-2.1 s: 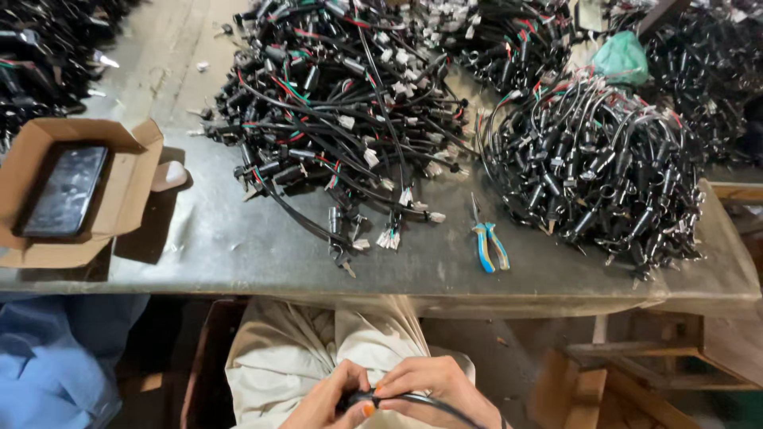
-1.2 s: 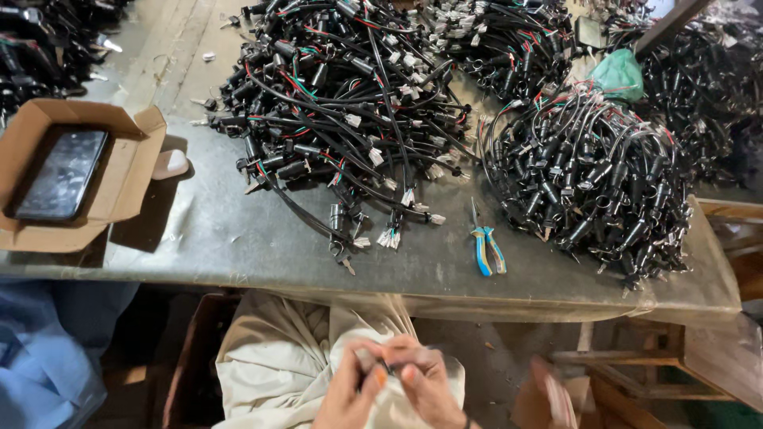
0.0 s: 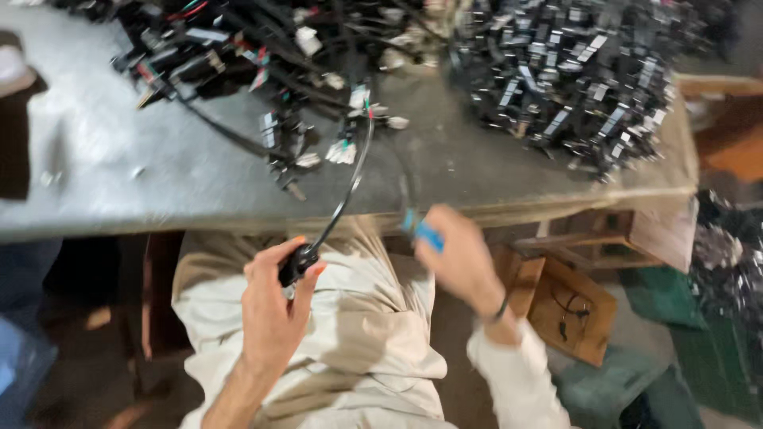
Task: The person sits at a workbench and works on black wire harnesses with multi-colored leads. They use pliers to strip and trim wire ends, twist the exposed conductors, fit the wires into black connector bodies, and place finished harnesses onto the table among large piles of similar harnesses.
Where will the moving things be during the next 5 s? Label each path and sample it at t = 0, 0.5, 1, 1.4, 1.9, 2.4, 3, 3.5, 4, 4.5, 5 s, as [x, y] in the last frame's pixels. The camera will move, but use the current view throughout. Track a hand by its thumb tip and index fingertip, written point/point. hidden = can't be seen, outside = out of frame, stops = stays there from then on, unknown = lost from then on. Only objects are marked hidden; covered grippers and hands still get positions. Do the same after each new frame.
blue and yellow pliers: [417, 226] [361, 279] [364, 297] [374, 304] [377, 307] [382, 307] [386, 306] [430, 205] [471, 112] stops
black key switch wire harness: [334, 220] [356, 258] [353, 259] [360, 258] [371, 257] [380, 269] [369, 263] [539, 94] hidden hidden hidden
black key switch wire harness: [203, 117] [203, 117] [203, 117] [203, 117] [203, 117] [203, 117] [203, 117] [203, 117] [203, 117] [217, 37] [299, 174]
left hand: [320, 268]/[298, 243] [326, 299]/[318, 280] [338, 298]/[323, 281] [347, 298]/[331, 281] [352, 304]/[339, 282] [359, 313]/[345, 293] [358, 306]/[341, 292] [523, 151]/[514, 68] [143, 39]/[169, 27] outside [246, 191]/[260, 161]
right hand: [418, 247]/[422, 234] [374, 282]/[371, 263] [365, 310]/[357, 285] [369, 315]/[370, 293] [373, 315]/[372, 294] [375, 311]/[369, 294] [387, 316]/[385, 292] [450, 186]/[467, 160] [445, 143]/[475, 118] [456, 142]/[468, 132] [409, 208]/[430, 184]

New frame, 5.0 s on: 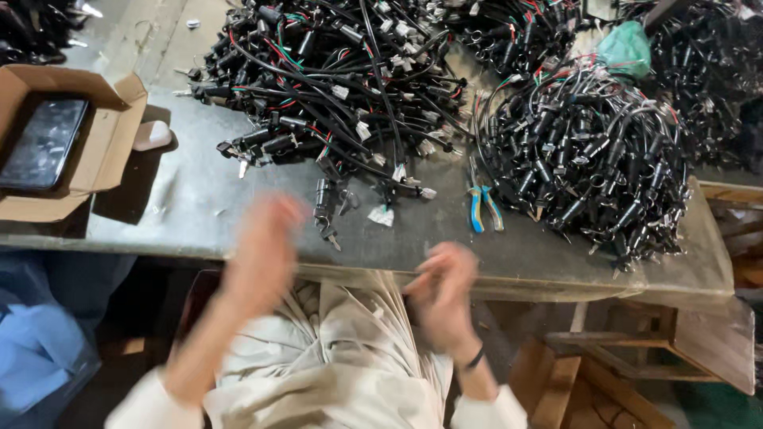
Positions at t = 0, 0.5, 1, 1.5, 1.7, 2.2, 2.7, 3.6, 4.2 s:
blue and yellow pliers: [482, 200] [482, 200] [482, 200] [482, 200] [482, 200] [482, 200] [482, 200] [482, 200] [426, 304]
black key switch wire harness: [328, 241] [356, 311] [304, 275] [352, 309] [374, 337] [392, 359] [382, 408] [390, 328] [330, 269]
left hand: [281, 245]/[297, 222] [297, 305]/[313, 296] [339, 347]/[358, 332] [309, 297]/[309, 269] [341, 334]/[333, 310] [337, 386]/[351, 377] [345, 401]/[339, 380] [359, 358]/[362, 316] [315, 308]/[300, 287]
right hand: [415, 277]/[436, 257] [446, 333]/[428, 314] [362, 374]/[374, 384] [460, 379]/[483, 373] [370, 361]/[387, 348] [359, 365]/[361, 353] [368, 408]/[358, 390] [369, 344]/[365, 342] [432, 314]/[431, 312]

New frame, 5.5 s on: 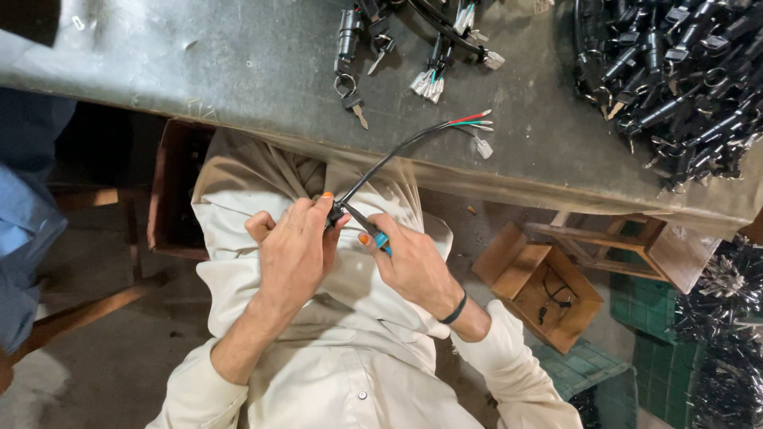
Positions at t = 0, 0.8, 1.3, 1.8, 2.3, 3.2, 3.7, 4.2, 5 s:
blue and yellow pliers: [373, 232] [396, 230] [383, 240] [524, 88] [556, 52] stops
black key switch wire harness: [365, 179] [406, 224] [379, 191] [740, 14] hidden hidden hidden hidden hidden
black key switch wire harness: hidden hidden hidden hidden hidden [418, 207] [321, 166] [297, 150] [365, 190]
left hand: [342, 218]/[327, 199] [366, 265]/[355, 235] [353, 232]/[340, 211] [606, 82]/outside outside [377, 258]/[386, 233] [252, 98]/[264, 97] [346, 189]/[332, 210] [299, 165]/[306, 115]
right hand: [369, 241]/[371, 219] [382, 220]/[389, 212] [384, 253]/[382, 230] [487, 120]/[540, 72] [506, 112]/[535, 93] [459, 174]/[447, 165] [418, 236]/[415, 221] [363, 300]/[385, 306] [471, 287]/[493, 290]

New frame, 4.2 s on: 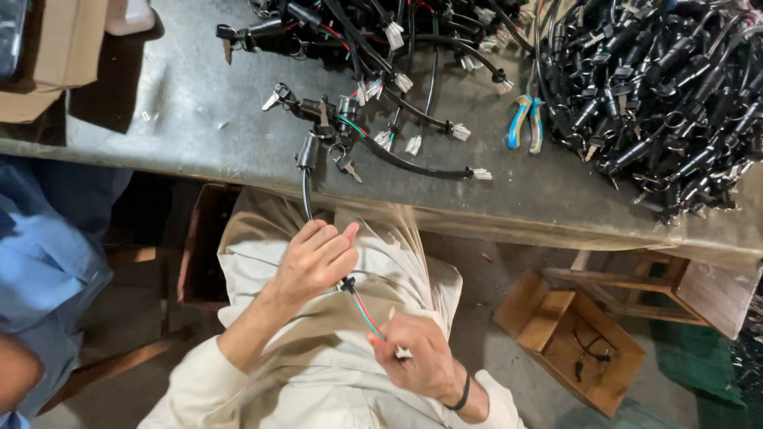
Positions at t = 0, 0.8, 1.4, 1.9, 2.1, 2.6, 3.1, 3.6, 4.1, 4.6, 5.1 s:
blue and yellow pliers: [526, 116] [526, 116] [526, 116] [526, 116] [526, 116] [526, 116] [526, 116] [526, 116] [526, 116] [515, 130] [459, 283]
black key switch wire harness: [308, 205] [363, 235] [413, 276] [413, 300] [406, 304] [398, 310] [409, 305] [401, 258] [414, 252] [389, 229] [380, 205]
left hand: [351, 237]/[339, 255] [310, 217]/[315, 177] [364, 309]/[376, 289] [364, 297]/[360, 281] [365, 311]/[357, 296] [361, 308]/[351, 295] [367, 303]/[362, 288] [382, 270]/[406, 269] [372, 278]/[380, 238] [363, 273]/[352, 244] [355, 247]/[341, 220]
right hand: [368, 339]/[386, 343] [458, 317]/[476, 317] [399, 291]/[393, 281] [398, 305]/[390, 298] [395, 314]/[385, 301] [382, 316]/[374, 305] [380, 308]/[380, 296] [392, 276]/[387, 275] [388, 267]/[384, 260] [507, 144]/[522, 142] [446, 304]/[443, 278]

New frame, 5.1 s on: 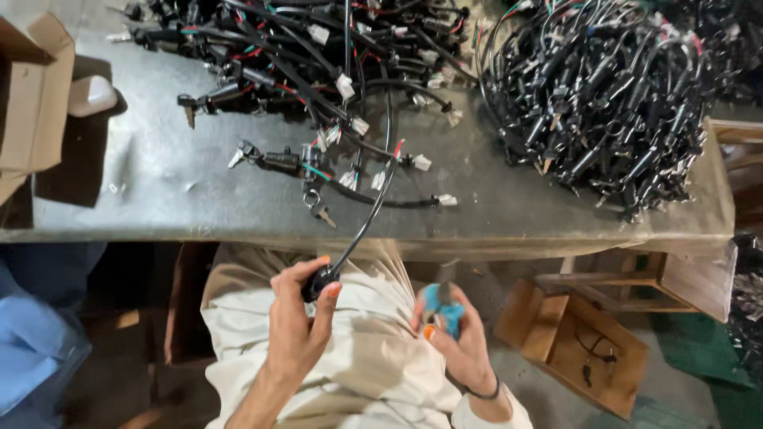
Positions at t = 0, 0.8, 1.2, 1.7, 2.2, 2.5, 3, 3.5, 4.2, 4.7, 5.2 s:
blue and yellow pliers: [442, 309] [371, 300] [375, 313] [391, 299] [370, 312] [373, 316] [376, 320] [395, 333] [461, 243] [504, 186] [510, 180]
black key switch wire harness: [354, 244] [368, 267] [367, 268] [355, 263] [364, 266] [362, 266] [369, 274] [383, 311] [555, 152] hidden hidden
black key switch wire harness: [345, 191] [345, 191] [345, 191] [345, 191] [345, 191] [345, 191] [345, 191] [345, 191] [345, 191] [356, 193] [435, 301]
left hand: [334, 288]/[318, 264] [339, 307]/[331, 289] [348, 308]/[333, 293] [338, 305]/[321, 283] [348, 306]/[327, 285] [345, 304]/[326, 288] [352, 314]/[336, 290] [367, 361]/[353, 335] [513, 208]/[519, 122] [289, 166]/[292, 114] [387, 341]/[394, 325]
right hand: [432, 332]/[427, 306] [365, 303]/[367, 279] [372, 326]/[370, 300] [386, 310]/[384, 280] [369, 323]/[365, 300] [367, 327]/[369, 311] [368, 329]/[369, 307] [377, 325]/[387, 321] [473, 226]/[486, 206] [489, 192]/[511, 167] [450, 272]/[443, 256]

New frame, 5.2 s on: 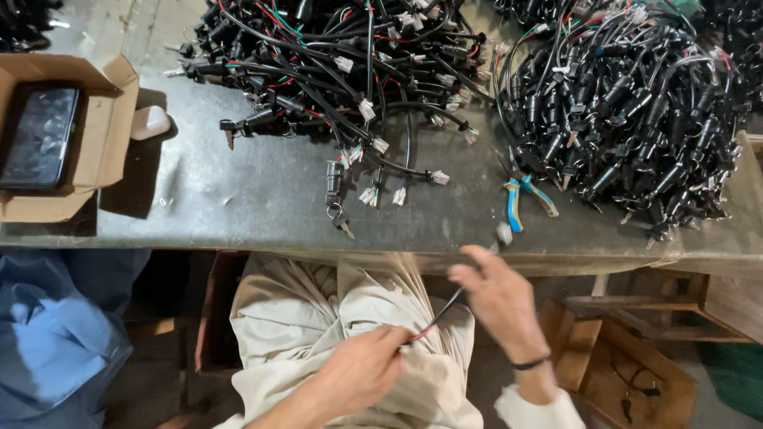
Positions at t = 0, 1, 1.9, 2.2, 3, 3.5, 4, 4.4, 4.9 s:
blue and yellow pliers: [522, 194] [522, 194] [522, 194] [522, 194] [522, 194] [522, 194] [522, 194] [522, 194] [456, 275]
black key switch wire harness: [444, 312] [310, 260] [418, 320] [422, 322] [419, 383] [408, 292] [393, 353] [425, 300] [342, 249]
left hand: [397, 352]/[405, 336] [366, 319]/[364, 316] [376, 325]/[369, 303] [368, 358]/[377, 350] [371, 374]/[367, 354] [376, 313]/[390, 301] [382, 352]/[398, 329] [390, 332]/[392, 293] [336, 291]/[319, 268]
right hand: [462, 286]/[455, 270] [367, 378]/[381, 382] [399, 341]/[405, 323] [398, 342]/[398, 326] [400, 383]/[389, 367] [397, 324]/[391, 321] [403, 347]/[392, 336] [410, 318]/[407, 310] [458, 299]/[455, 284]

